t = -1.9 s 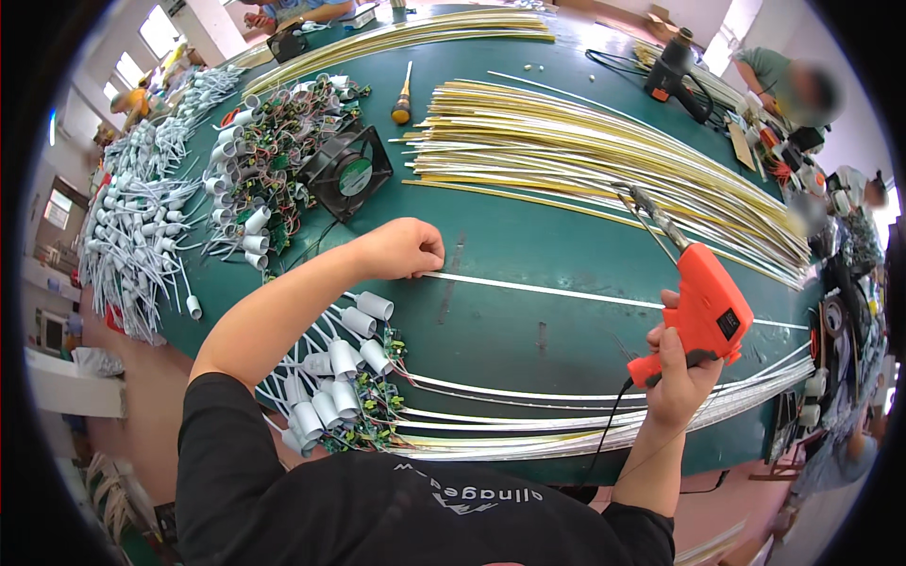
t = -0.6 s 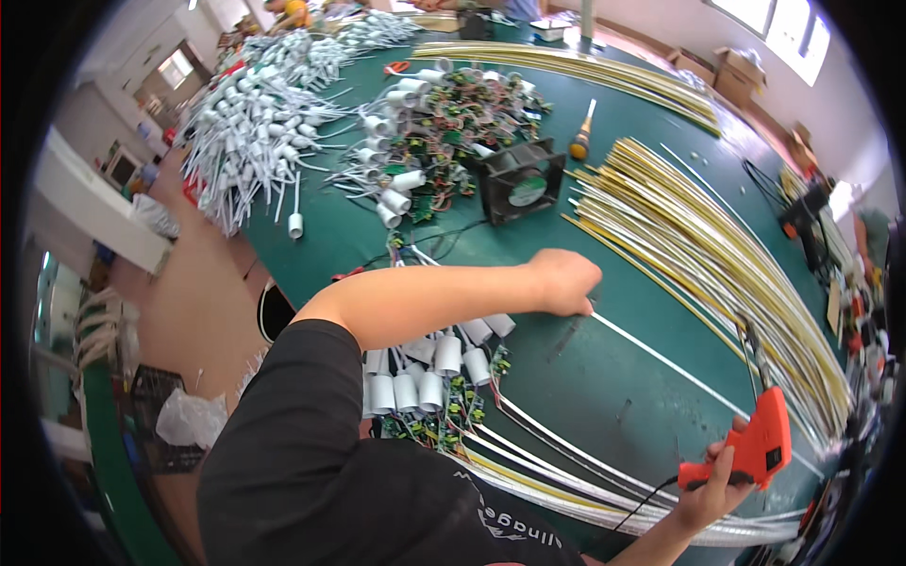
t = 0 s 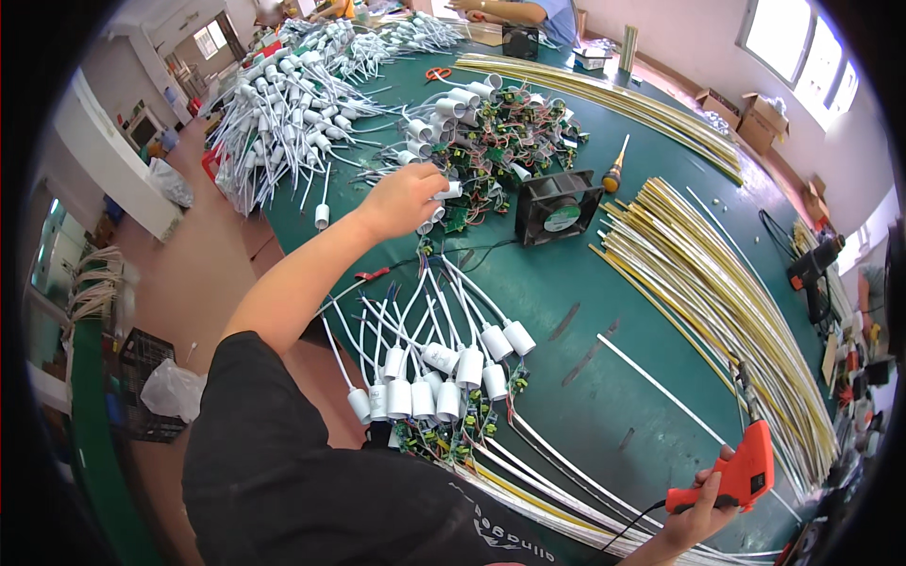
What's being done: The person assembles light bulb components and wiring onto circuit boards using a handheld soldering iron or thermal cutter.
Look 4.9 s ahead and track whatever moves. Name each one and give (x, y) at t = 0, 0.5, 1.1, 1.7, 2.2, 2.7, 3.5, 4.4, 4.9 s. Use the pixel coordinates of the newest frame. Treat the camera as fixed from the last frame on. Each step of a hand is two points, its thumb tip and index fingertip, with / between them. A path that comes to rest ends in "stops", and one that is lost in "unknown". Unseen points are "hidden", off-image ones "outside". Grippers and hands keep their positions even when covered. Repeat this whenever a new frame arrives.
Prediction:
orange soldering gun: (745, 467) (746, 466) (739, 467) (719, 454) (702, 462) (723, 454) (722, 453) (742, 463) (727, 455)
white wired socket with circuit board: (446, 190) (433, 140) (513, 298) (607, 360) (620, 450) (646, 449) (609, 445) (600, 409) (550, 335)
left hand: (435, 208)/(441, 191) (439, 151)/(443, 125) (494, 300)/(516, 294) (646, 356)/(669, 346) (671, 461)/(673, 450) (652, 459)/(662, 452) (673, 447)/(659, 450) (664, 412)/(654, 412) (577, 326)/(578, 318)
right hand: (717, 473)/(740, 453) (719, 475)/(739, 453) (707, 475)/(734, 454) (684, 465)/(704, 439) (665, 454)/(736, 450) (681, 451)/(701, 440) (677, 453)/(698, 434) (705, 455)/(721, 449) (683, 455)/(703, 443)

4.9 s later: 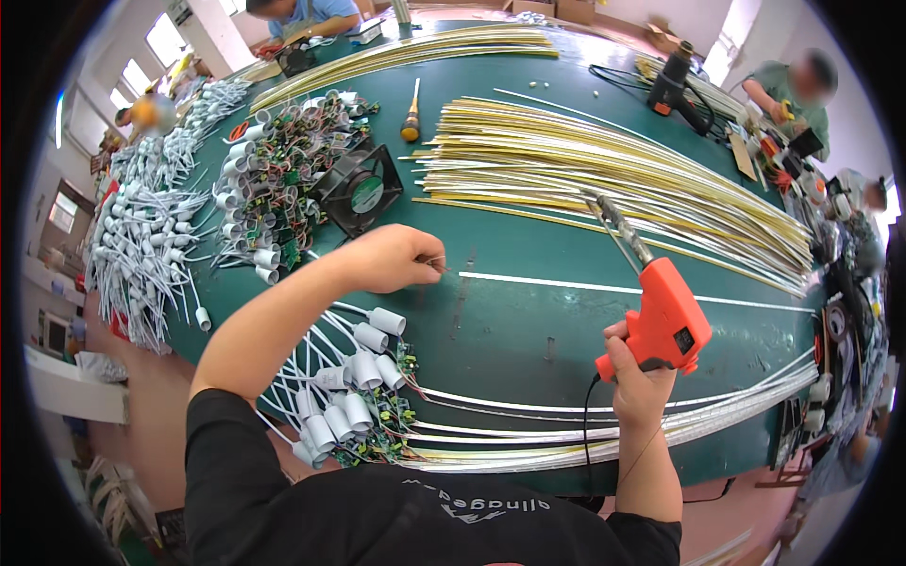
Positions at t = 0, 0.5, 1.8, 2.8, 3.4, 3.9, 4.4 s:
orange soldering gun: (665, 314) (607, 309) (554, 331) (566, 326) (569, 325) (557, 323) (549, 324)
white wired socket with circuit board: (408, 305) (364, 276) (373, 271) stops
left hand: (433, 281)/(433, 272) (450, 277)/(452, 273) stops
right hand: (615, 339)/(631, 316) (576, 354)/(584, 311) (534, 369)/(540, 347) (542, 362)/(547, 329) (547, 365)/(552, 328) (537, 360)/(541, 327) (530, 364)/(538, 337)

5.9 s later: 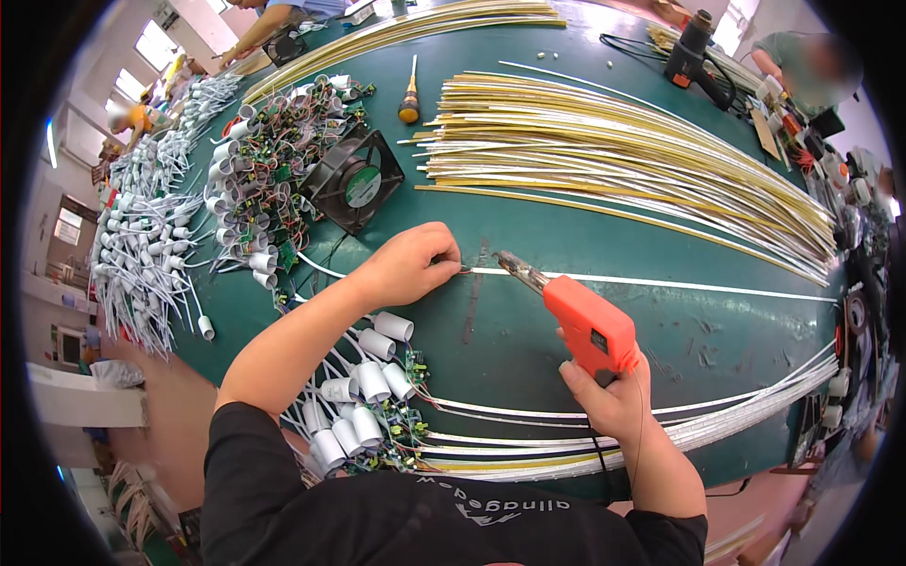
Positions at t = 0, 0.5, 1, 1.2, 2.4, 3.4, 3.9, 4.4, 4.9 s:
orange soldering gun: (589, 324) (580, 325) (568, 323) (567, 323) (652, 326) (693, 325) (724, 330) (749, 326) (750, 326)
white and yellow LED strip: (660, 283) (660, 283) (660, 283) (660, 283) (680, 285) (728, 353) (693, 397) (632, 392) (632, 392)
white wired socket with circuit board: (348, 276) (375, 271) (373, 268) (373, 264) (348, 276) (435, 391) (424, 335) (387, 355) (387, 355)
left hand: (454, 271)/(450, 264) (465, 267)/(461, 267) (462, 270)/(458, 268) (461, 270)/(456, 267) (457, 269)/(459, 259) (438, 358)/(441, 346) (405, 384)/(410, 383) (442, 238)/(441, 227) (427, 194)/(430, 190)
right hand: (563, 370)/(578, 329) (556, 369)/(568, 329) (550, 367)/(561, 325) (548, 368)/(560, 326) (616, 370)/(631, 321) (651, 369)/(683, 315) (675, 368)/(706, 315) (701, 363)/(733, 312) (706, 360)/(735, 308)

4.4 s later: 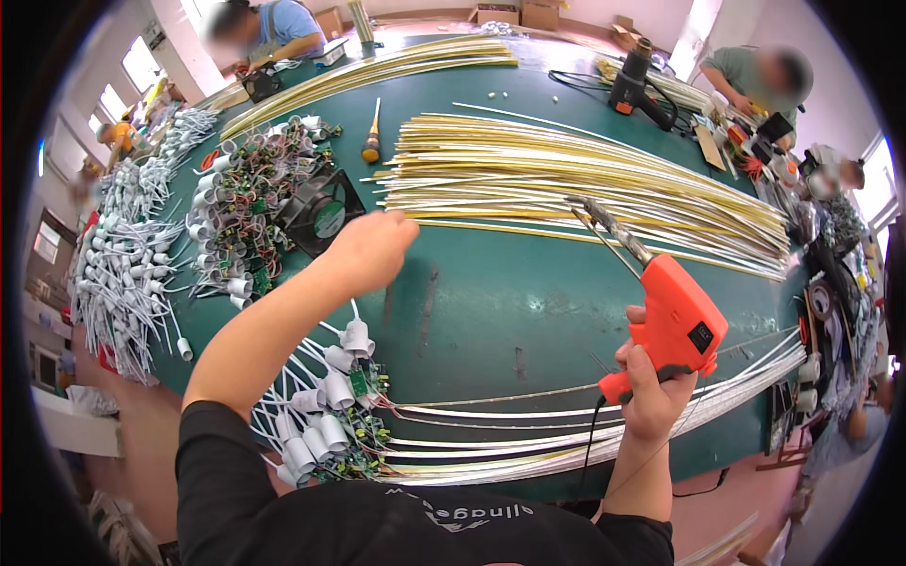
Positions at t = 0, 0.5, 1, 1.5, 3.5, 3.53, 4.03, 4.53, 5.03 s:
orange soldering gun: (677, 314) (677, 315) (676, 314) (671, 308) (644, 315) (642, 314) (618, 317) (583, 324) (535, 330)
white and yellow LED strip: (595, 239) (601, 235) (606, 290) (595, 287) stops
white wired socket with circuit board: hidden hidden hidden hidden (388, 330) (387, 332) (362, 339) hidden hidden
left hand: (399, 265)/(398, 256) (386, 227)/(389, 224) (432, 297)/(430, 291) (438, 305)/(407, 286) (402, 348)/(401, 342) (398, 354)/(397, 347) (419, 312)/(416, 315) (418, 314)/(413, 316) (417, 304)/(412, 305)
right hand: (633, 353)/(660, 304) (637, 349)/(662, 301) (633, 348)/(660, 300) (633, 343)/(658, 301) (605, 352)/(626, 305) (605, 352)/(625, 305) (585, 357)/(604, 313) (553, 365)/(567, 321) (518, 378)/(519, 333)

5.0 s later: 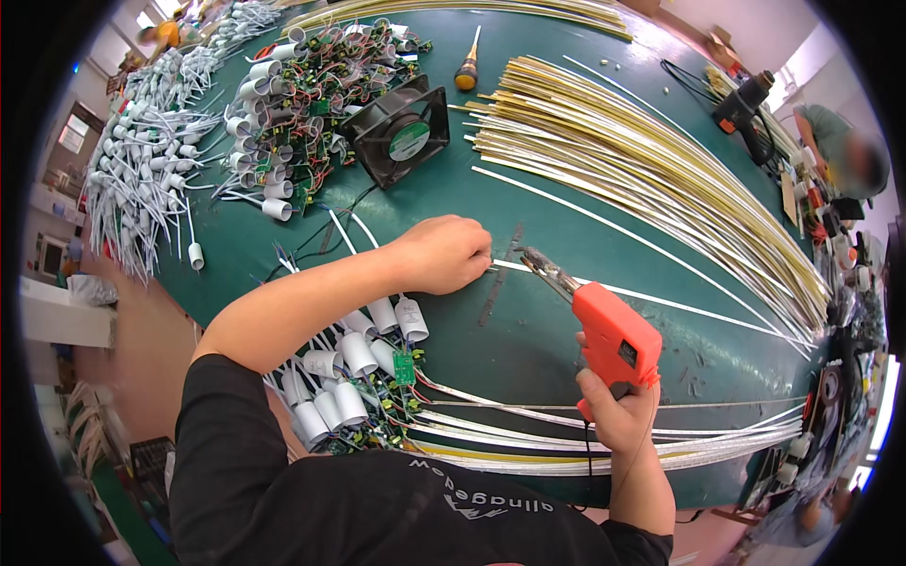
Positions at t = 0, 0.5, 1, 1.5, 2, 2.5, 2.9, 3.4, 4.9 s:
orange soldering gun: (616, 334) (593, 333) (587, 337) (605, 336) (604, 337) (608, 338) (610, 337) (609, 338) (597, 334)
right hand: (584, 379)/(596, 332) (569, 373)/(573, 340) (562, 377)/(571, 351) (576, 376)/(584, 340) (578, 378)/(589, 338) (577, 378)/(598, 336) (577, 375)/(599, 336) (576, 376)/(597, 343) (564, 374)/(579, 341)

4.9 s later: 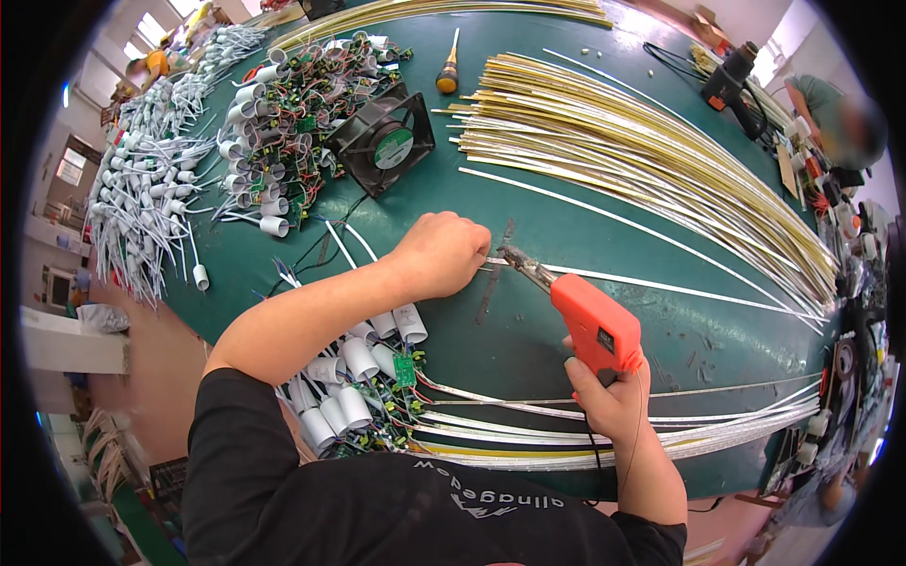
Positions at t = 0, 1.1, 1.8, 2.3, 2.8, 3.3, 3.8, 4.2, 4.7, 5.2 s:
orange soldering gun: (596, 324) (600, 328) (598, 327) (605, 325) (599, 327) (593, 326) (586, 329) (584, 330) (607, 327) (661, 334)
white and yellow LED strip: (662, 287) (678, 287) (671, 288) (669, 288) (669, 288) (669, 288) (669, 288) (669, 288) (669, 288) (680, 290)
left hand: (476, 256)/(471, 256) (474, 256)/(469, 252) (472, 264)/(470, 260) (474, 282)/(474, 278) (476, 265)/(475, 259) stops
right hand: (565, 367)/(577, 332) (577, 370)/(601, 320) (572, 369)/(594, 324) (578, 366)/(600, 321) (573, 368)/(593, 323) (569, 369)/(584, 329) (564, 371)/(578, 330) (563, 369)/(579, 332) (578, 369)/(592, 327) (616, 373)/(632, 335)

